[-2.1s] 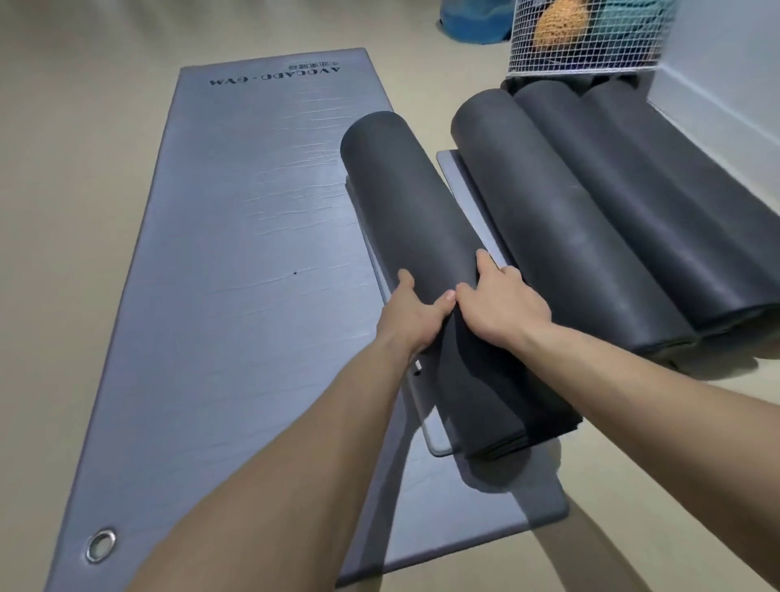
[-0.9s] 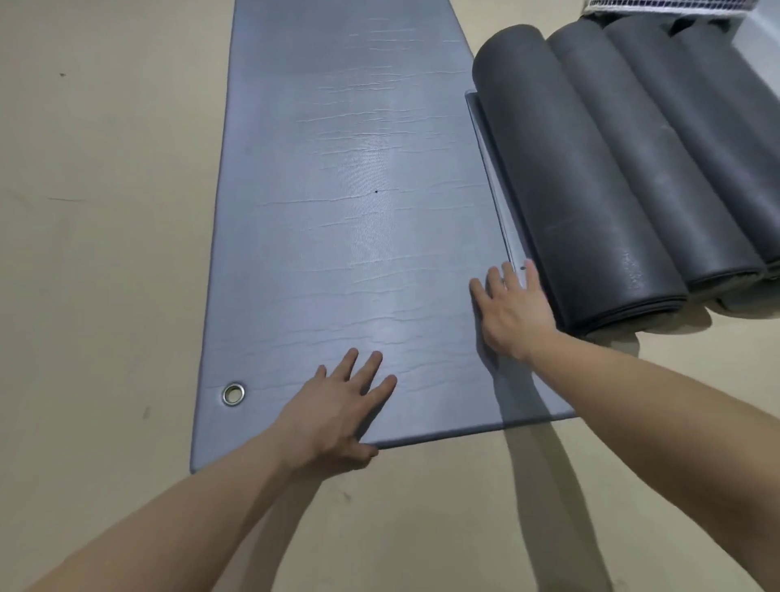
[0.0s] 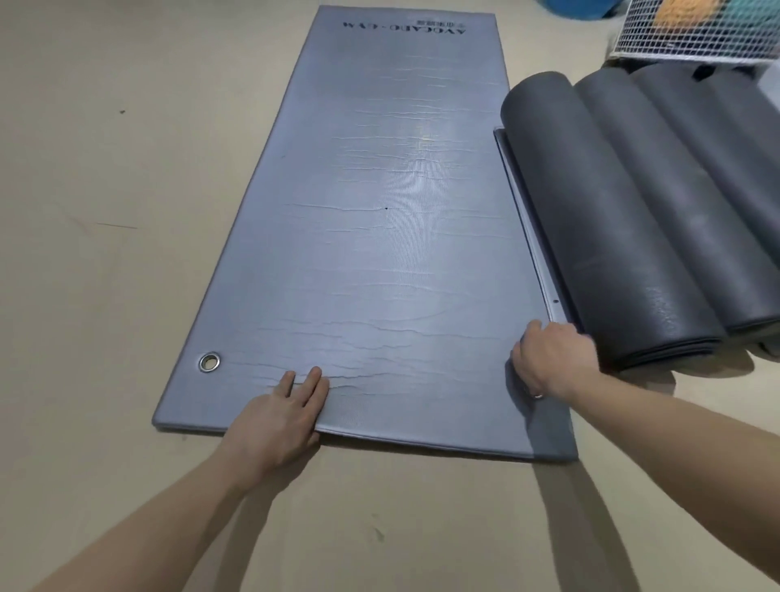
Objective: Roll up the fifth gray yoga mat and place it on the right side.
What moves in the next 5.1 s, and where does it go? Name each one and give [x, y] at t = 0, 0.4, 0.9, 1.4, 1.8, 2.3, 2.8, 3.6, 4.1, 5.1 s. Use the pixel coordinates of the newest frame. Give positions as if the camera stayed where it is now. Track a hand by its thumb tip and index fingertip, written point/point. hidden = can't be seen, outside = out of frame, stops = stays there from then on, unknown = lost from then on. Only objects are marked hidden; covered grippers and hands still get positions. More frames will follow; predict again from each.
gray yoga mat: [384, 210] [384, 210] [339, 216] [326, 210] [323, 206] [325, 206] [331, 215] [346, 234] [345, 241] [344, 248]
left hand: [305, 450]/[305, 404] [269, 457]/[325, 398] [209, 483]/[278, 414] [305, 406]/[283, 394] [298, 306]/[273, 313] [295, 380]/[275, 317] [287, 355]/[270, 330] [338, 372]/[314, 309] [303, 347]/[297, 301] [313, 352]/[311, 303]
right hand: [529, 349]/[546, 341] [515, 358]/[548, 335] [470, 360]/[501, 331] [371, 420]/[388, 396] [397, 340]/[377, 303] [356, 360]/[364, 297] [368, 346]/[397, 326] [367, 312]/[379, 278] [389, 323]/[388, 294] [387, 340]/[374, 284]

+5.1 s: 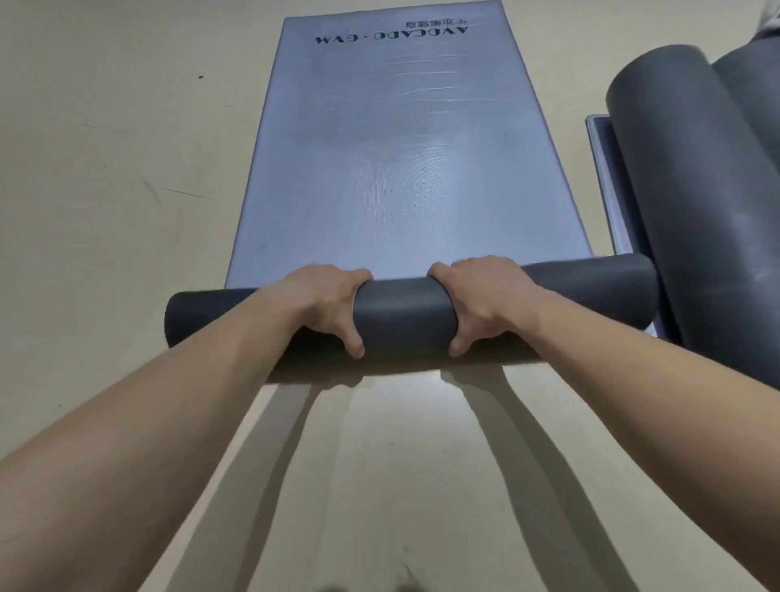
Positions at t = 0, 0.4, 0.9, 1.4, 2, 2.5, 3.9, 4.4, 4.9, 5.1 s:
gray yoga mat: [406, 238] [414, 268] [409, 263] [412, 263] [413, 268] [417, 249] [404, 291] [406, 272] [409, 271] [415, 280]
left hand: [362, 356]/[365, 299] [380, 386]/[380, 304] [378, 362]/[383, 307] [385, 303]/[381, 269] [355, 353]/[361, 279] [374, 331]/[368, 249] [357, 375]/[363, 300] [382, 355]/[365, 253] [382, 348]/[362, 247] [374, 353]/[363, 259]
right hand: [446, 354]/[438, 287] [455, 400]/[433, 314] [434, 363]/[425, 306] [449, 388]/[444, 273] [445, 365]/[436, 268] [448, 343]/[441, 240] [437, 365]/[415, 300] [424, 341]/[412, 262] [435, 336]/[414, 251] [428, 339]/[414, 263]

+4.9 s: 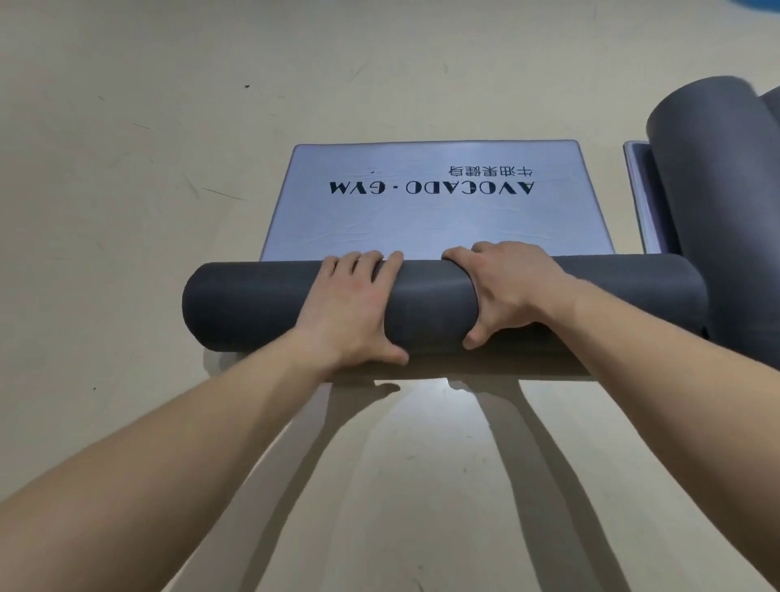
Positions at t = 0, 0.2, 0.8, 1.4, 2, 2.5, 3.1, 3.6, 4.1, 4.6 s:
gray yoga mat: [439, 283] [444, 292] [443, 280] [453, 284] [451, 317] [449, 278] [429, 332] [538, 351] [493, 333] [483, 315]
left hand: [407, 358]/[394, 257] [398, 362]/[394, 268] [372, 334]/[377, 245] [406, 337]/[402, 241] [412, 346]/[409, 264] [409, 325]/[392, 236] [454, 315]/[395, 310] [554, 366]/[508, 359] [449, 307]/[462, 259] [466, 282]/[467, 238]
right hand: [461, 349]/[444, 264] [455, 352]/[443, 275] [463, 330]/[454, 254] [462, 340]/[456, 239] [460, 381]/[458, 267] [464, 326]/[451, 234] [470, 305]/[508, 275] [542, 308]/[554, 267] [487, 346]/[502, 264] [680, 457]/outside

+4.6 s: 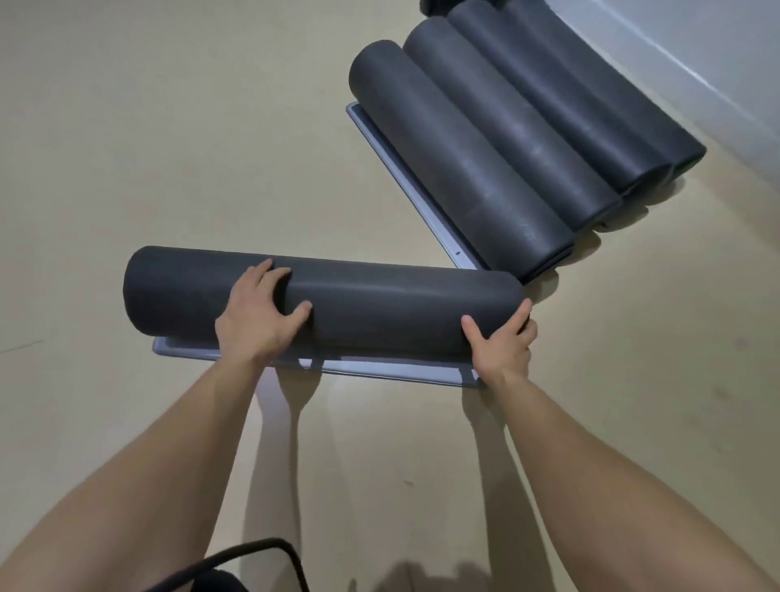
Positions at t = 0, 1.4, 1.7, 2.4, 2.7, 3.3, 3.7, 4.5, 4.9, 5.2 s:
gray yoga mat: [329, 311] [316, 314] [320, 309] [336, 357] [506, 252] outside hidden outside outside outside
left hand: [304, 298]/[283, 266] [194, 280]/[120, 317] [275, 320]/[256, 366] [350, 346]/[289, 367] [546, 227]/[396, 261] unknown
right hand: [467, 316]/[528, 303] [431, 335]/[443, 271] [381, 326]/[398, 265] [359, 415]/[372, 346] [566, 347]/[548, 260] unknown

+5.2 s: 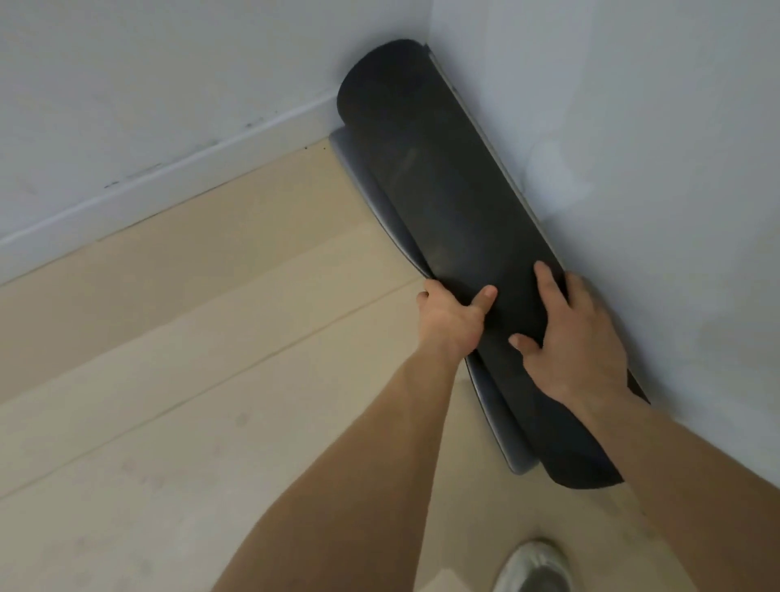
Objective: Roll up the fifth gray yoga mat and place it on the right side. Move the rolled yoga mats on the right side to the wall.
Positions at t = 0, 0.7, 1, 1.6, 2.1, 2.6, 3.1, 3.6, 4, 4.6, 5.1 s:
gray yoga mat: [485, 262] [503, 264] stops
left hand: [491, 287]/[446, 287] outside unknown
right hand: [508, 337]/[543, 259] outside unknown

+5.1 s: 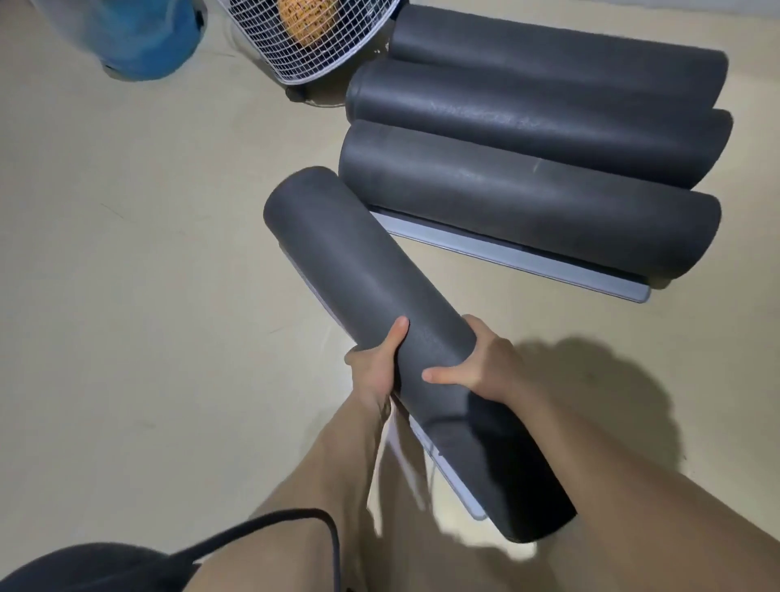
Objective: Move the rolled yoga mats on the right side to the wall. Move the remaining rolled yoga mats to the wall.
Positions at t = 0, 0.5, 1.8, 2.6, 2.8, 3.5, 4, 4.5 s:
gray yoga mat: [417, 348] [747, 183] outside outside outside outside outside hidden
left hand: [411, 317]/[387, 340] outside/[730, 86] unknown

